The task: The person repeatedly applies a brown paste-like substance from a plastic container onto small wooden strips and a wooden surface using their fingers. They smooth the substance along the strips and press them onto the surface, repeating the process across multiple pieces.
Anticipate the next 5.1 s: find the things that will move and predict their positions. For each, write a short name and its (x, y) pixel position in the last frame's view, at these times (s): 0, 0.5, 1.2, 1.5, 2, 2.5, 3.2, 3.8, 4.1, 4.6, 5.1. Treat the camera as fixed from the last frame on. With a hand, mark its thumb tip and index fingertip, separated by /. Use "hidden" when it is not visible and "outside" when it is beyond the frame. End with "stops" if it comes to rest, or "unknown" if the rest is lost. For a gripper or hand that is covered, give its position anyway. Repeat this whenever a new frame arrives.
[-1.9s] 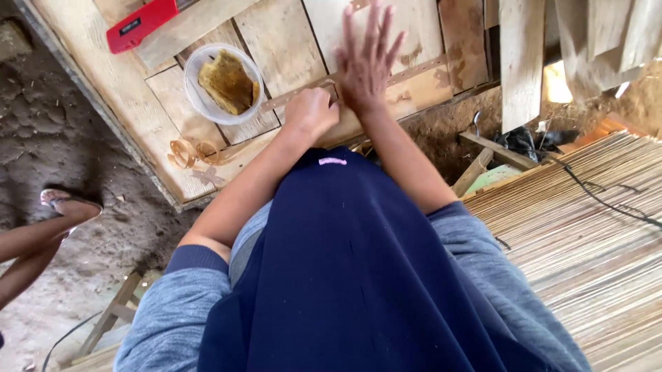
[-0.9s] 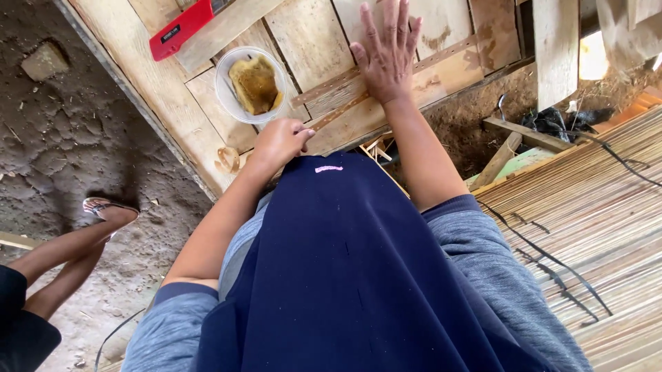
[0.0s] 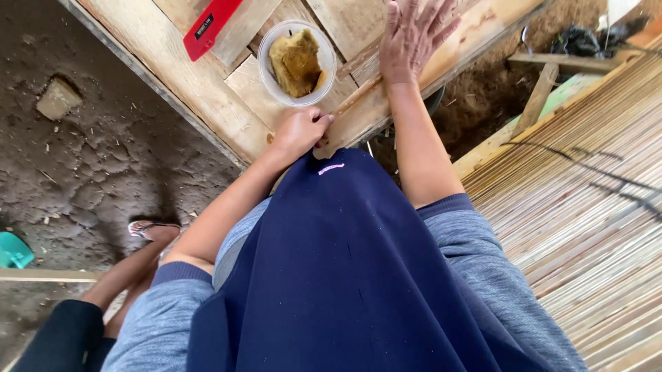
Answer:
brown perforated paper tape strip: (331, 117) (331, 115) (308, 131) (303, 126) (281, 145) (278, 149) (288, 148) (285, 156) (279, 159) (270, 167) (269, 167)
clear plastic tub with brown sponge: (297, 63) (297, 63) (297, 63) (297, 63) (297, 63) (297, 63) (297, 63) (297, 63) (297, 63) (304, 58) (306, 32)
left hand: (331, 115)/(324, 135) (329, 116)/(325, 133) (308, 129)/(291, 137) (303, 129)/(293, 134) (294, 140)/(287, 143) (293, 143)/(294, 144) (296, 147)/(303, 120) (278, 149)/(283, 140) (276, 134)/(283, 133) (306, 118)/(337, 119) (333, 111)/(353, 97)
right hand: (395, 3)/outside (390, 5)/outside (368, 35)/(394, 19) (356, 37)/(385, 23) (315, 79)/(316, 70) (296, 80)/(292, 78) (321, 117)/(322, 118) (309, 126)/(305, 131) (299, 133)/(296, 138) (283, 151)/(276, 155) (280, 149)/(268, 156)

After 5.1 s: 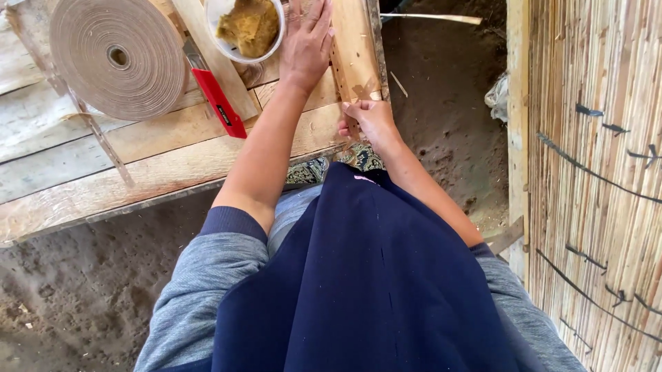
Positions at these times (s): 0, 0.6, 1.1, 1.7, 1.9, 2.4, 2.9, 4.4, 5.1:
brown perforated paper tape strip: (352, 122) (351, 126) (350, 129) (356, 141) (355, 139) (354, 134) (352, 128) (361, 137) (361, 146)
left hand: (332, 31)/(327, 1) (339, 59)/(337, 26) (344, 84)/(344, 49) (350, 93)/(343, 46) (325, 64)/(320, 37) (362, 88)/(350, 47) (349, 94)/(347, 53) (350, 91)/(347, 51) (355, 109)/(347, 51)
right hand: (340, 104)/(341, 117) (341, 104)/(338, 118) (342, 112)/(340, 119) (335, 107)/(353, 114) (299, 72)/(307, 63) (230, 53)/(236, 27) (349, 106)/(357, 107) (346, 107)/(345, 103) (346, 118)/(345, 122)

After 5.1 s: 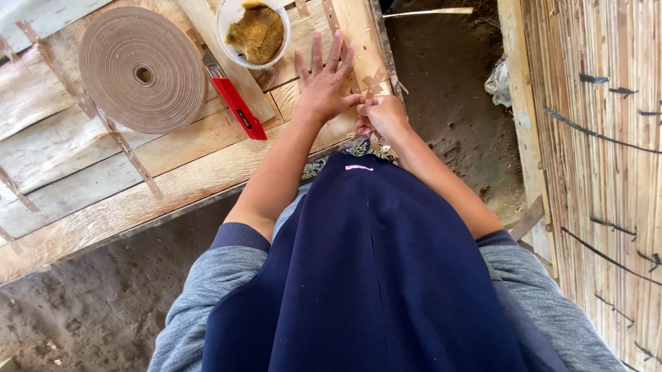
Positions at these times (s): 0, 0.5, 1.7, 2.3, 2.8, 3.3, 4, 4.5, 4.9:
brown perforated paper tape strip: (376, 134) (369, 106) (364, 77) (304, 76) (294, 68) (292, 70) (309, 59) outside outside
left hand: (366, 100)/(353, 45) (370, 104)/(353, 46) (375, 80)/(372, 71) (328, 99)/(328, 96) (314, 84)/(315, 75) (310, 80)/(312, 73) (327, 67)/(329, 57) outside outside
right hand: (359, 109)/(359, 113) (363, 107)/(365, 112) (372, 59)/(357, 54) (343, 40)/(340, 28) (326, 38)/(324, 16) (346, 22)/outside outside outside outside

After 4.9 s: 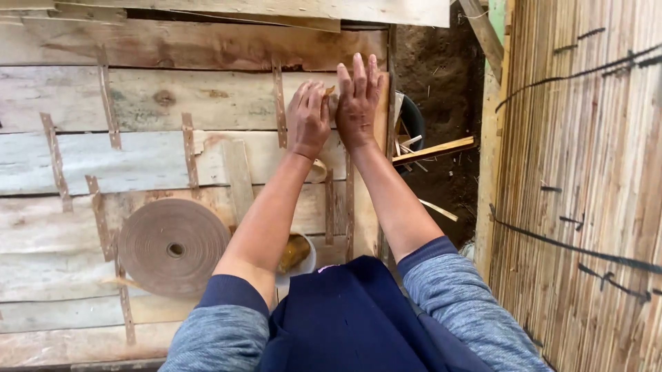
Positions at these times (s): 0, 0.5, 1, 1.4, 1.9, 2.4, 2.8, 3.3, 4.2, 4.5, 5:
brown perforated paper tape strip: (321, 160) (317, 157) (317, 162) (324, 173) (325, 160) (335, 298) (298, 298) (304, 339) outside outside outside
left hand: (324, 99)/(323, 89) (321, 93)/(324, 84) (319, 95)/(320, 78) (323, 132)/(327, 125) (321, 137)/(326, 131) (329, 311)/(336, 302) (315, 320)/(312, 314) (319, 351)/(321, 354) outside/(272, 349) outside/(246, 310) outside/(201, 346)
right hand: (346, 86)/(342, 65) (342, 32)/(344, 21) (337, 85)/(342, 71) (342, 111)/(345, 95) (342, 156)/(344, 140) (336, 201)/(342, 186) (336, 251)/(344, 243) (339, 299)/(341, 285) outside (274, 359)/(261, 357) (225, 289)/(238, 260)

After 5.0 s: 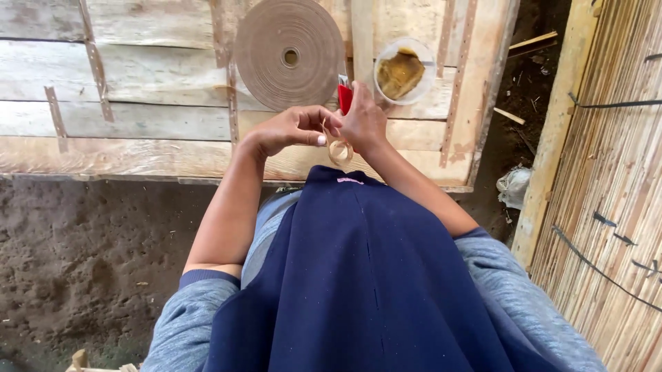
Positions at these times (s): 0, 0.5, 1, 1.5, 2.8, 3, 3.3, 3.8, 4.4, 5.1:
brown perforated paper tape strip: (338, 149) (334, 148) (342, 144) (368, 124) (425, 64) (418, 63) (394, 69) (400, 55) (404, 107) (375, 150)
red utility knife: (344, 97) (263, 105) stops
flat pale wooden slat: (362, 37) (366, 40) (362, 27) (341, 53) stops
left hand: (329, 145)/(340, 128) (326, 144)/(343, 131) (324, 137)/(345, 128) (347, 115)/(377, 132) (382, 88)/(381, 110) (381, 88)/(383, 104) (381, 85)/(381, 100) (415, 46)/(416, 79) (395, 141)/(393, 114) (357, 144)/(373, 121)
right hand: (336, 112)/(350, 83) (349, 105)/(349, 78) (363, 92)/(355, 70) (359, 103)/(352, 96) (489, 31)/(496, 27) (456, 57)/(464, 42) (391, 112)/(384, 76) (392, 117)/(386, 81) (410, 79)/(404, 79) (378, 150)/(375, 156)

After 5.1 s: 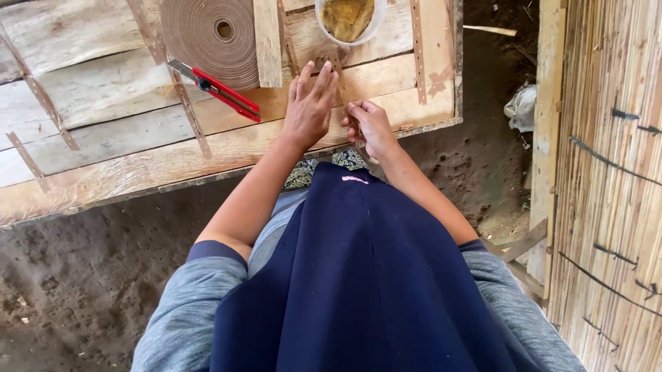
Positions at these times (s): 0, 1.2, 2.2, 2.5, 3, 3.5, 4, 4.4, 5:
brown perforated paper tape strip: (345, 105) (347, 120) (347, 111) (345, 97) (343, 97) (343, 97) (343, 97) (343, 97) (384, 102)
left hand: (326, 104)/(335, 74) (349, 85)/(347, 64) (357, 109)/(346, 61) (351, 108)/(344, 60) (352, 115)/(327, 56) (353, 120)/(333, 56) (346, 87)/(347, 58) (341, 83)/(342, 53) (385, 100)/(378, 69)
right hand: (348, 104)/(347, 112) (349, 109)/(352, 121) (351, 115)/(345, 113) (356, 94)/(356, 103) (344, 71)/(369, 55) (340, 82)/(374, 63) (343, 122)/(373, 102) (343, 97)/(369, 79) (388, 106)/(395, 89)

